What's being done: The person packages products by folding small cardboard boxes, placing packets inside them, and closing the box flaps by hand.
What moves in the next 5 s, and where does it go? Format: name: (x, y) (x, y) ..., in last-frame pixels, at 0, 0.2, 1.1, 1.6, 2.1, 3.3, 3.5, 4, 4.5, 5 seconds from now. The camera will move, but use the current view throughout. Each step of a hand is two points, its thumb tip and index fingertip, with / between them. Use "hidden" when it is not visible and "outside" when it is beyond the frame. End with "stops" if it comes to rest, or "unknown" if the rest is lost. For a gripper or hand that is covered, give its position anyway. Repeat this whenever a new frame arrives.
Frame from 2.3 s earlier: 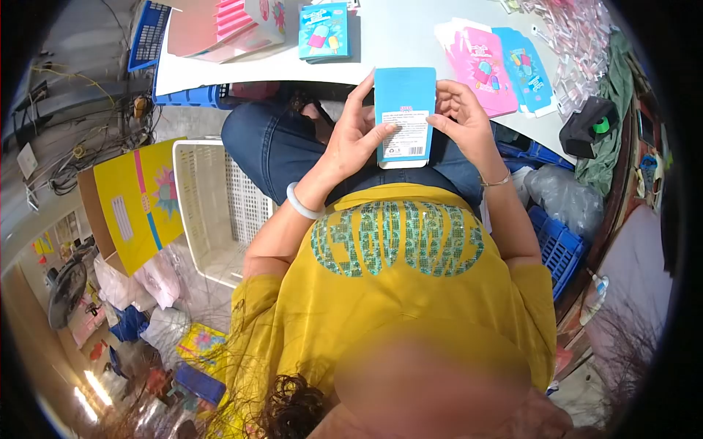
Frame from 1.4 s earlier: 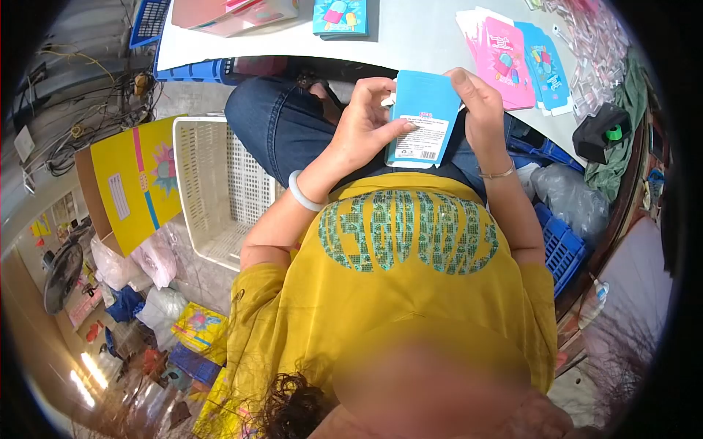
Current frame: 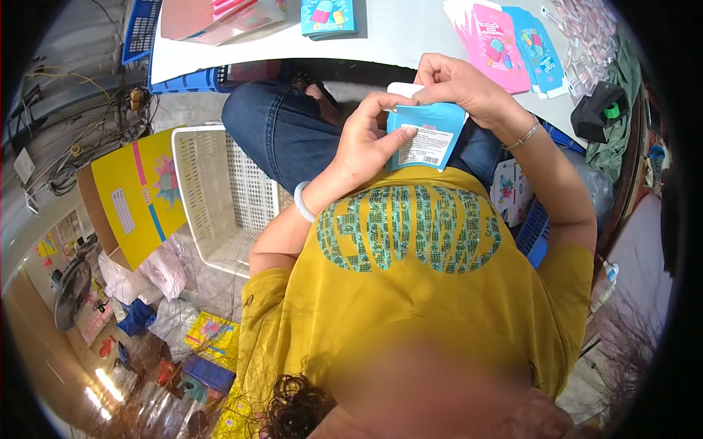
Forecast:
small blue cardboard box: (425, 136) (410, 126) (413, 121) (399, 106) (395, 107) (391, 130) (392, 129) (394, 131) (393, 128) (401, 131)
left hand: (414, 134)/(408, 104) (402, 120)/(392, 94) (398, 94)/(391, 88) (387, 83)/(390, 70) (396, 121)/(382, 82) (374, 132)/(371, 111) (375, 133)/(373, 109) (378, 122)/(374, 112) (376, 112)/(365, 87) (391, 134)/(381, 97)
right hand: (419, 92)/(421, 92) (423, 92)/(421, 76) (426, 92)/(430, 93) (445, 82)/(429, 68) (436, 95)/(432, 91) (432, 103)/(416, 104) (422, 98)/(414, 97) (420, 109)/(422, 105) (408, 94)/(409, 100) (414, 86)/(409, 92)

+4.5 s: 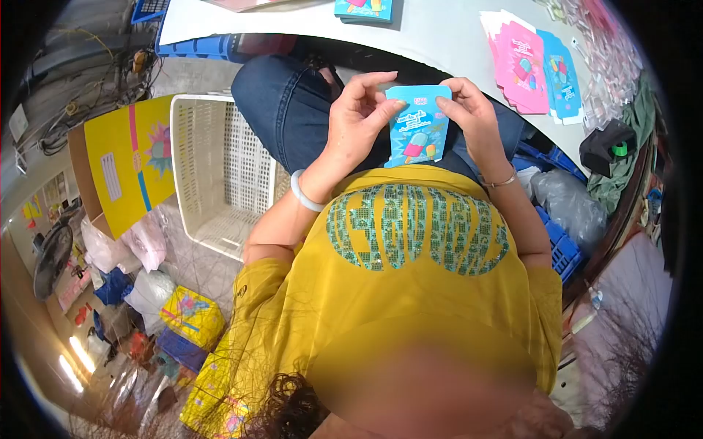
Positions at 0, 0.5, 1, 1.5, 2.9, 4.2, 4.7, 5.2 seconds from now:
small blue cardboard box: (417, 126) (424, 130) (423, 132) (424, 132) (410, 90) (427, 66) (403, 33) outside
left hand: (404, 107)/(397, 80) (415, 132)/(412, 92) (412, 122)/(406, 106) (411, 110)/(405, 93) (356, 62)/(427, 67) (362, 33)/(450, 48) outside/(416, 11) outside
right hand: (438, 95)/(438, 101) (445, 88)/(437, 93) (445, 104)/(446, 100) (440, 106)/(443, 100) (443, 140)/(448, 110) unknown

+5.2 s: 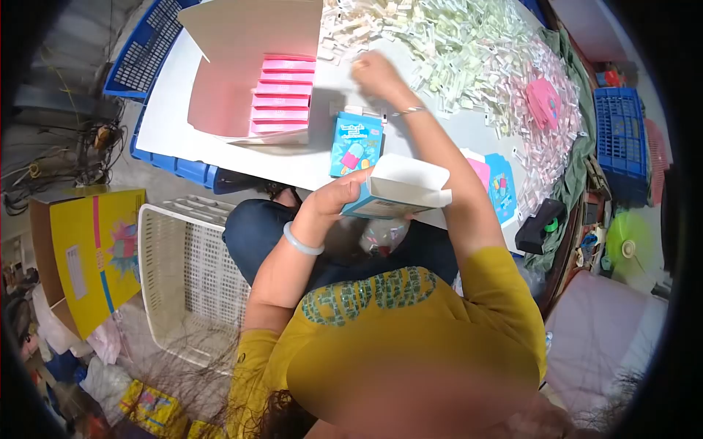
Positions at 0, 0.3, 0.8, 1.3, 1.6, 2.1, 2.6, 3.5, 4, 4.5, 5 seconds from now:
small blue cardboard box: (393, 194) (394, 197) (407, 187) (412, 177) (417, 181) (420, 201) (428, 224) (419, 256) (418, 270) (414, 273) (406, 278)
bunch of small packets: hidden hidden hidden hidden hidden (510, 166) (487, 185) (457, 240) (434, 250) (425, 244) (416, 244)
left hand: (355, 186)/(403, 173) (355, 181)/(387, 167) (379, 165)/(408, 152) (383, 148)/(421, 154) (391, 151)/(429, 164) (402, 174)/(437, 178) (414, 208)/(443, 198) (389, 250)/(441, 220) (393, 267)/(440, 236) (389, 267)/(435, 240) (375, 263)/(421, 243)
right hand: (353, 73)/(361, 77) (420, 69)/(434, 57) (518, 137)/(520, 143) (506, 142)/(515, 140) (507, 136)/(511, 143) (524, 146)/(494, 152) (477, 178)/(450, 172) (479, 232)/(457, 223) (451, 262)/(453, 256) (444, 263)/(431, 256) (431, 271)/(428, 249)

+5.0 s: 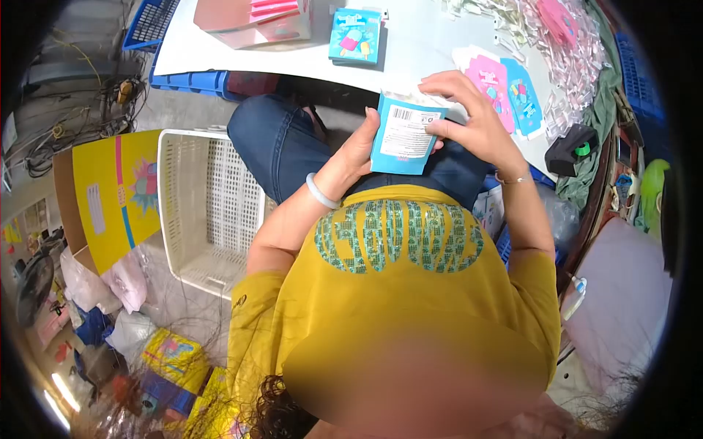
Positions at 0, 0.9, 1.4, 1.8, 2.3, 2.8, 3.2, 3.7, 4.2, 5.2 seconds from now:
small blue cardboard box: (406, 134) (419, 163) (416, 162) (416, 166) (419, 167) (420, 166) (420, 164) (419, 164) (415, 165) (414, 168)
left hand: (365, 107)/(426, 110) (412, 153)/(411, 143) (405, 151)/(411, 133) (406, 158)/(410, 145) (407, 156)/(410, 145) (408, 152)/(411, 141) (407, 157)/(401, 135) (409, 148)/(406, 137) (407, 152)/(406, 142) (407, 138)/(398, 140)
right hand: (435, 125)/(423, 90) (437, 144)/(431, 136) (437, 148)/(434, 131) (426, 154)/(426, 143) (438, 160)/(436, 147) (448, 138)/(441, 133) (441, 153)/(440, 145) (439, 141)/(437, 121) (433, 152)/(430, 143) (431, 140)/(428, 141)

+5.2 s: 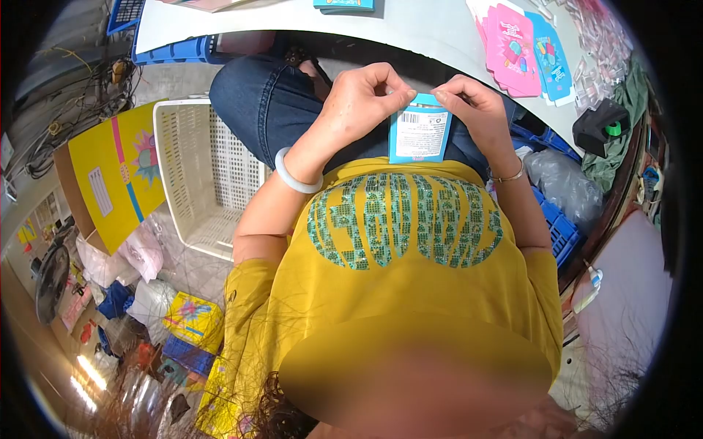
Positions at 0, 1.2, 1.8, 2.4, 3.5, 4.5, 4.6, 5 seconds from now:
small blue cardboard box: (420, 131) (421, 130) (419, 133) (422, 133) outside stops
small blue cardboard box: (549, 56) (549, 56) (549, 56) (549, 56) (547, 48) (456, 74) (447, 69) (437, 82)
left hand: (410, 95)/(399, 98) (403, 98)/(399, 95) (403, 127)/(400, 101) (403, 127)/(401, 107) (398, 88)/(396, 71) (384, 23)/(458, 43) (388, 31)/(467, 50) (394, 83)/(451, 57)
right hand: (440, 98)/(437, 99) (446, 110)/(439, 96) (445, 120)/(439, 103) (444, 123)/(440, 102) (543, 64)/(572, 51) (485, 114)/(480, 115) (489, 114)/(482, 108) (489, 73)/(502, 42)

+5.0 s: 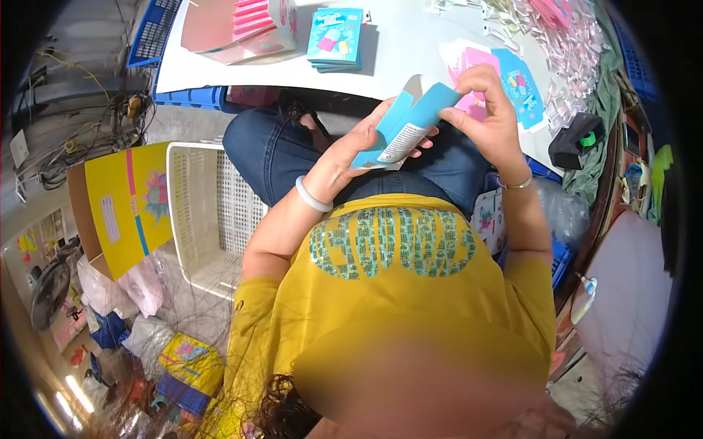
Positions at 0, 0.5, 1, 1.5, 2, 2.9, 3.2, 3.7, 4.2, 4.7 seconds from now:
small blue cardboard box: (404, 126) (422, 128) (409, 121) (399, 119) (399, 138) (402, 144) (397, 145) (397, 159) (402, 170) (403, 169)
left hand: (368, 129)/(420, 104) (406, 121)/(403, 91) (402, 114)/(399, 103) (385, 113)/(389, 105) (389, 146)/(376, 103) (390, 143)/(381, 127) (392, 150)/(394, 121) (394, 162)/(388, 120) (398, 174)/(392, 134) (397, 168)/(393, 145)
right hand: (445, 112)/(452, 84) (438, 115)/(437, 102) (430, 97)/(436, 78) (417, 123)/(414, 119) (424, 137)/(429, 103) (432, 110)/(430, 124) (416, 97)/(407, 109) (402, 111)/(403, 126) (409, 128)/(408, 138) (412, 134)/(414, 134)

